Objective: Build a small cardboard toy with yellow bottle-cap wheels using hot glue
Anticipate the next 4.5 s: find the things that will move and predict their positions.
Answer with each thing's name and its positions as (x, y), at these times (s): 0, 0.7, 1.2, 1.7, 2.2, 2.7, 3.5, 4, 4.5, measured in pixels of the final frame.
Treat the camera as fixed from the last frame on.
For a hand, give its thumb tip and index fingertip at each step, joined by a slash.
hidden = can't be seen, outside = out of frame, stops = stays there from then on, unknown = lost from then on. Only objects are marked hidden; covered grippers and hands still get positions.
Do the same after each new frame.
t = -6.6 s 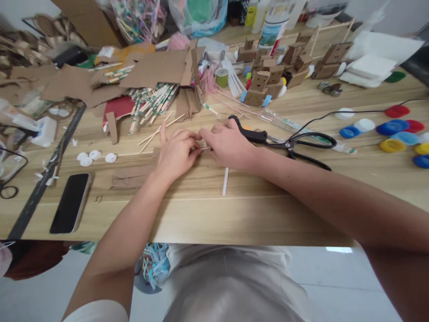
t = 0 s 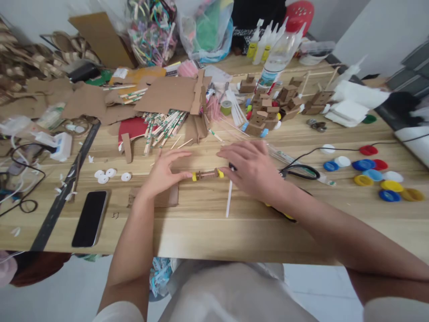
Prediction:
clear plastic wrapper with green print: (308, 172) (308, 172) (308, 172) (308, 172) (308, 172) (280, 155) (317, 140) stops
left hand: (192, 174)/(192, 158) (197, 176)/(200, 173) (199, 174)/(199, 169) (195, 165)/(189, 170) (192, 161)/(189, 166) (189, 161)/(190, 165) (259, 248)/(286, 244) unknown
right hand: (218, 165)/(213, 159) (273, 200)/(269, 204) (275, 204)/(273, 208) (294, 197)/(290, 206) (314, 181)/(306, 188) (279, 141)/(283, 152) (310, 169)/(293, 158) (324, 192)/(312, 182) (298, 202)/(283, 186)

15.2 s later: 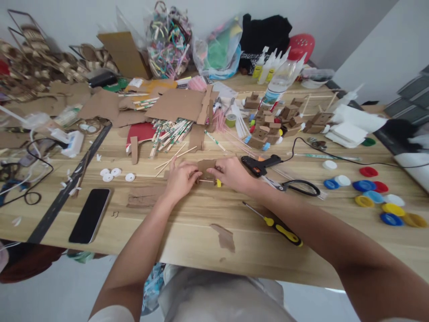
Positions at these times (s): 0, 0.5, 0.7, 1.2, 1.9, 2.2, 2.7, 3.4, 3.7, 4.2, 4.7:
cardboard axle assembly with yellow wheels: (209, 182) (208, 183) (208, 183) (207, 181) (206, 182) (206, 182) (197, 179) (211, 186) stops
left hand: (197, 172)/(197, 178) (199, 182)/(199, 180) (200, 183)/(198, 180) (201, 182)/(199, 179) (201, 183)/(199, 180) (202, 183)/(199, 180) (202, 183)/(200, 167) (198, 173)/(200, 160) (198, 173)/(195, 160) (197, 174)/(188, 162) (200, 176)/(192, 164)
right hand: (206, 169)/(217, 178) (206, 170)/(216, 179) (207, 171)/(216, 180) (211, 172)/(216, 179) (212, 175)/(215, 183) (209, 176)/(211, 181) (201, 176)/(202, 176) (199, 172)/(201, 170) (196, 175)/(201, 174) (199, 177)/(214, 178) (204, 176)/(214, 179)

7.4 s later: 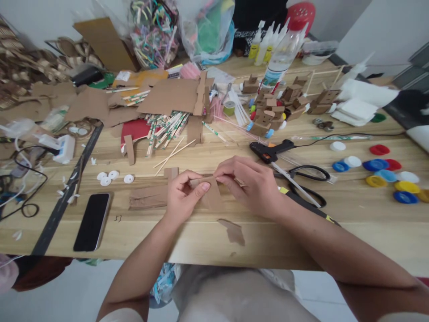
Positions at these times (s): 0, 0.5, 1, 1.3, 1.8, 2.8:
black-handled scissors: (304, 181) (304, 181) (304, 181) (312, 180) (428, 232) (341, 257)
creased rectangular cardboard piece: (209, 192) (211, 197) (219, 197) (235, 215) (273, 223) (307, 236)
left hand: (216, 182)/(205, 185) (213, 185)/(201, 182) (223, 184)/(206, 180) (241, 199)/(222, 192) (280, 202)/(254, 193) (309, 213)/(276, 197)
right hand: (218, 173)/(215, 182) (245, 186)/(235, 176) (306, 186)/(294, 179) (304, 182)/(311, 183) (387, 223)/(361, 217) (304, 245)/(302, 237)

